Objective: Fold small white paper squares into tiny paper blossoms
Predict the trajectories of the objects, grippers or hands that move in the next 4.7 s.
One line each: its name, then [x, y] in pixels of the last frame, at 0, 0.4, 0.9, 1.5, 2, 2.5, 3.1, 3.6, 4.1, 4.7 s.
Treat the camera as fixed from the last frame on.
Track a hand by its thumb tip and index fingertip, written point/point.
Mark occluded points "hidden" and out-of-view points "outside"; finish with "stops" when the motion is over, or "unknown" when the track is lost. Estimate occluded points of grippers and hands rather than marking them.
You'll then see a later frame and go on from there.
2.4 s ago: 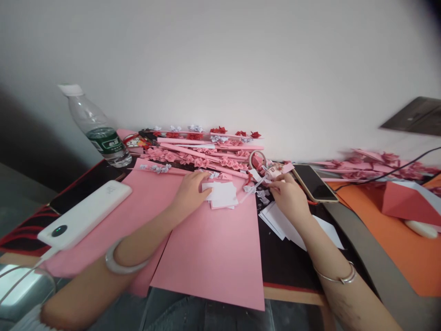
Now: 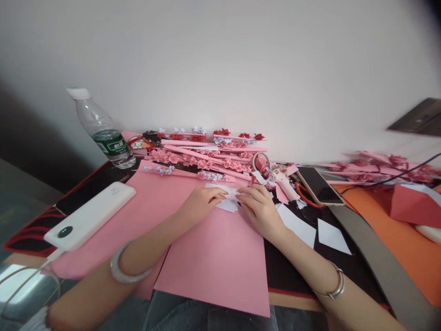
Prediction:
small white paper square: [229, 197] [230, 195] [232, 193] [241, 200] [241, 197] [235, 198] [234, 202] [238, 196] [234, 198] [233, 198]
left hand: [223, 198]/[228, 197] [223, 198]/[228, 198] [225, 199]/[230, 196] [227, 203]/[239, 203] [235, 204]/[237, 188] [235, 203]/[242, 201] [228, 193]/[235, 192] [235, 205]/[240, 202] [235, 208]/[240, 201] [234, 209]/[241, 200]
right hand: [244, 202]/[233, 197] [244, 202]/[234, 200] [249, 200]/[239, 196] [251, 197]/[247, 213] [253, 197]/[251, 207] [252, 206]/[239, 188] [252, 207]/[241, 189] [255, 201]/[246, 182] [250, 208]/[232, 194] [249, 209]/[230, 198]

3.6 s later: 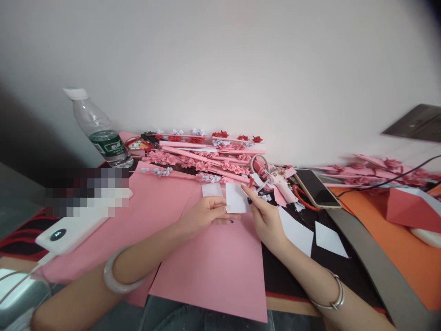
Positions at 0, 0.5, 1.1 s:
right hand: [253, 204]/[244, 185] [248, 211]/[229, 196] [247, 212]/[228, 201]

